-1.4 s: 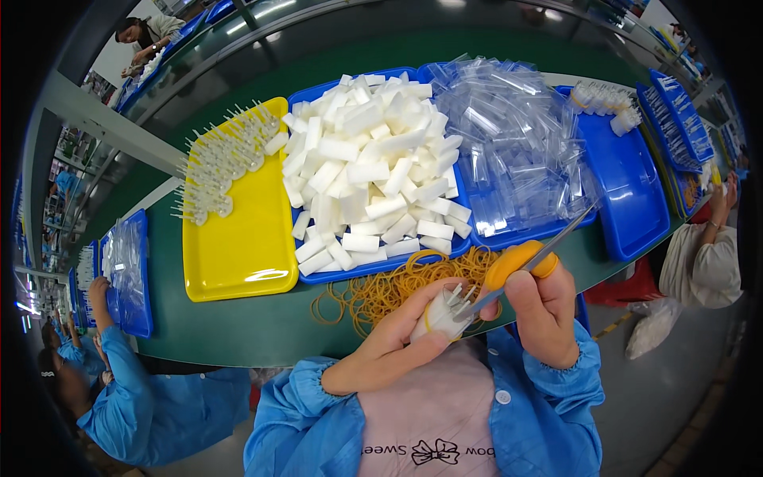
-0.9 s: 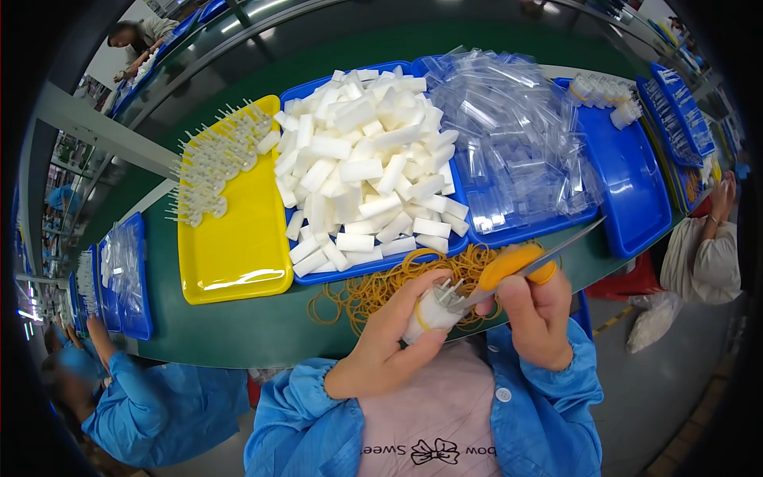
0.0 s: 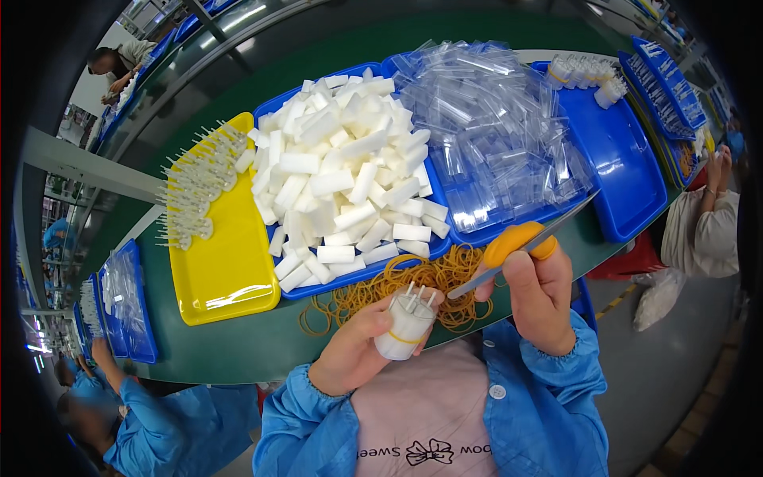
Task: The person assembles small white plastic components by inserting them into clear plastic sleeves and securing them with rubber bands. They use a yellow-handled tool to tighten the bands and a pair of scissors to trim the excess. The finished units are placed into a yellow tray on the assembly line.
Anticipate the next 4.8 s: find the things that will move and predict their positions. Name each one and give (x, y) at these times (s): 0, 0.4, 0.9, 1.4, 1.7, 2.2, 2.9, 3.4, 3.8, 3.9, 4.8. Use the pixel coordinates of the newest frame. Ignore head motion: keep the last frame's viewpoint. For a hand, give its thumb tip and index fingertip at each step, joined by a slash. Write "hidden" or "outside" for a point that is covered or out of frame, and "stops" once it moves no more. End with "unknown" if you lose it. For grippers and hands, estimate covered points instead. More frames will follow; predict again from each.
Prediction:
white plastic assembly with rubber band: (405, 326) (416, 328) (414, 335) (419, 335) (410, 341) (418, 340) (418, 321) (416, 320) (421, 320) (414, 322) (439, 328)
metal tweezers: (525, 248) (486, 258) (513, 257) (487, 267) (518, 262) (485, 286) (589, 250) (489, 253) (494, 328) (575, 282) (551, 230)
left hand: (387, 308)/(436, 291) (395, 321)/(440, 291) (389, 311)/(440, 298) (402, 324)/(441, 304) (389, 318)/(439, 313) (398, 311)/(441, 308) (426, 345)/(437, 292) (434, 346)/(429, 288) (424, 339)/(440, 298) (401, 322)/(442, 295) (425, 334)/(457, 303)
right hand: (509, 257)/(486, 254) (478, 270)/(459, 273) (496, 271)/(473, 268) (466, 294)/(450, 292) (491, 282)/(469, 282) (465, 307)/(451, 304) (580, 249)/(562, 244) (471, 272)/(454, 276) (462, 319)/(457, 305) (521, 282)/(516, 268) (451, 359)/(458, 286)

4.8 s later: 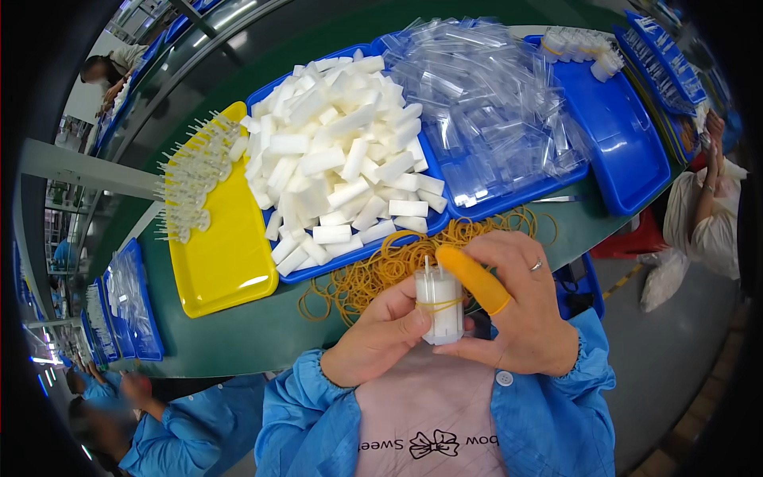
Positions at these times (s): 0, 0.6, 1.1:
left hand: (423, 311)/(457, 279) (419, 306)/(444, 261) (413, 296)/(437, 252)
right hand: (453, 338)/(456, 259) (455, 331)/(448, 270) (455, 328)/(440, 278)

